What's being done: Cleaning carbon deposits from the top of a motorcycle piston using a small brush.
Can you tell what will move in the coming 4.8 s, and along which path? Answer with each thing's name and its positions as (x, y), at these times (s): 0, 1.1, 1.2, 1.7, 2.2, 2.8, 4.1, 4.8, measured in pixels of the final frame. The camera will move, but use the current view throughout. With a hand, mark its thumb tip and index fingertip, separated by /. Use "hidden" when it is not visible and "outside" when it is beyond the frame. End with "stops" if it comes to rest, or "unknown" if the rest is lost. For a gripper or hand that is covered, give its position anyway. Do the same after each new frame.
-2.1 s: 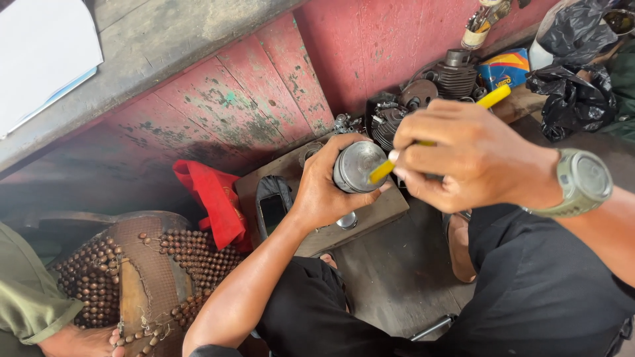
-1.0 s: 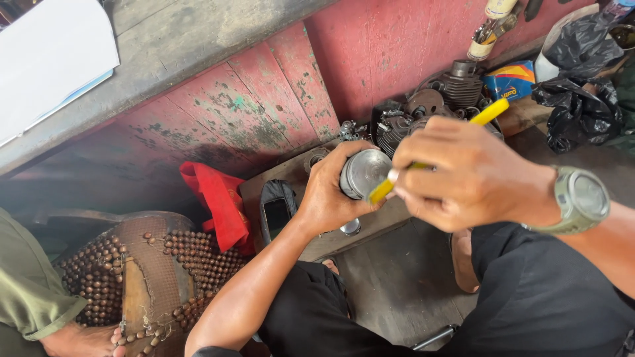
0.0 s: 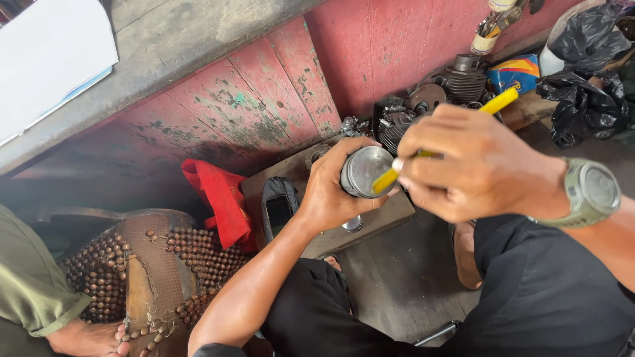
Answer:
small yellow brush: (446, 140) (488, 87) (485, 92) (453, 116) (429, 135) (430, 144) (430, 139) (429, 148)
left hand: (393, 193)/(375, 145) (399, 200)/(381, 150) (396, 196)/(378, 146) (392, 181)/(375, 135) (390, 173)/(378, 134) (389, 174)/(376, 133) (386, 179)/(374, 131) (394, 180)/(375, 133)
right hand: (399, 170)/(417, 177) (436, 104)/(444, 111) (433, 109)/(443, 114) (405, 143)/(420, 148) (387, 165)/(401, 170) (387, 164)/(397, 166) (384, 157)/(407, 161) (387, 168)/(398, 169)

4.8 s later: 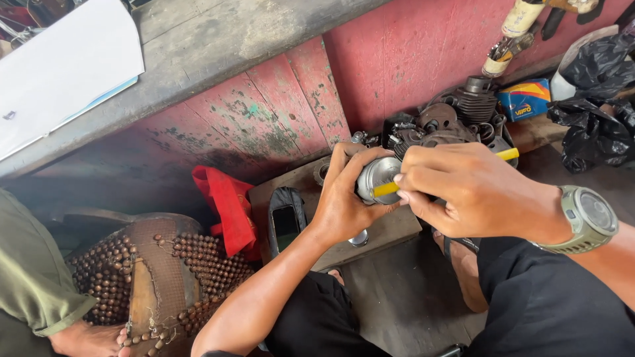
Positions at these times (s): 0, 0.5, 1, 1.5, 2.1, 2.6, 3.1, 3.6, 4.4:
small yellow brush: (446, 173) (453, 159) (446, 178) (443, 178) (445, 176) (444, 177) (449, 168) (444, 182) (452, 166)
left hand: (407, 201)/(390, 154) (408, 197)/(388, 153) (398, 192)/(386, 153) (397, 192)/(385, 152) (400, 194)/(386, 154) (399, 192)/(385, 151) (406, 195)/(386, 154) (397, 193)/(387, 154) (405, 196)/(386, 153)
right hand: (402, 189)/(414, 191) (409, 167)/(426, 171) (397, 192)/(417, 196) (397, 191)/(415, 195) (402, 188)/(405, 181) (401, 188)/(404, 182) (406, 174)/(413, 168) (402, 195)/(406, 188) (407, 173)/(413, 172)

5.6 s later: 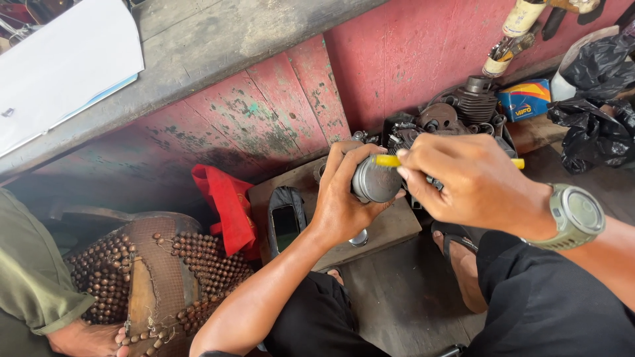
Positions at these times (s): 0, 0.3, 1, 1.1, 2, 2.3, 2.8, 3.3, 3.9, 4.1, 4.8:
small yellow brush: (449, 163) (452, 159) (451, 163) (448, 169) (446, 172) (440, 182) (450, 165) (441, 180) (441, 177) (432, 188) (435, 187)
right hand: (406, 168)/(409, 167) (408, 162)/(410, 160) (405, 165)/(410, 165) (401, 174)/(408, 178) (402, 180)/(410, 183) (399, 190)/(399, 188) (409, 164)/(413, 164) (400, 186)/(402, 183) (408, 170)/(414, 168) (401, 183)/(407, 181) (405, 182)/(409, 178)

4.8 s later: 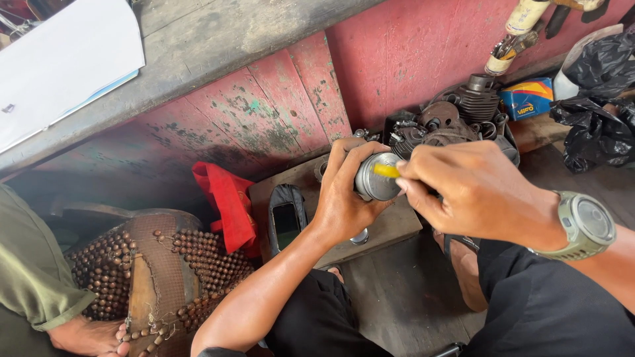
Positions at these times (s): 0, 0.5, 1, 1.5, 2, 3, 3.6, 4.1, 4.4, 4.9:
small yellow brush: (437, 185) (444, 176) (437, 190) (441, 176) (444, 173) (435, 189) (441, 179) stops
right hand: (406, 180)/(411, 176) (410, 168)/(432, 173) (405, 188)/(408, 184) (408, 168)/(430, 173) (414, 164)/(425, 163) (406, 180)/(422, 184) (415, 166)/(433, 170) (408, 172)/(429, 177) stops

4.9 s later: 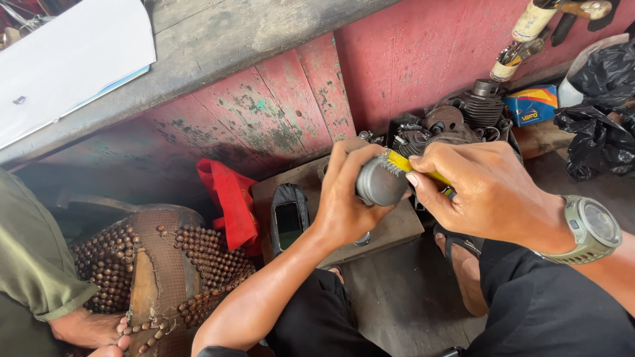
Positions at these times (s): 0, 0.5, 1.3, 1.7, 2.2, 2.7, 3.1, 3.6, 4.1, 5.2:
silver metal piston: (382, 181) (386, 185) (383, 184) (382, 184) (371, 176) (369, 173) (371, 176) (382, 184) (374, 178) (386, 186)
left hand: (408, 196)/(384, 150) (406, 197)/(384, 152) (409, 198)/(382, 152) (408, 198)/(383, 152) (402, 188)/(374, 147) (399, 184)/(370, 144) (402, 190)/(372, 146) (406, 197)/(382, 153) (403, 190)/(375, 149) (404, 195)/(383, 153)

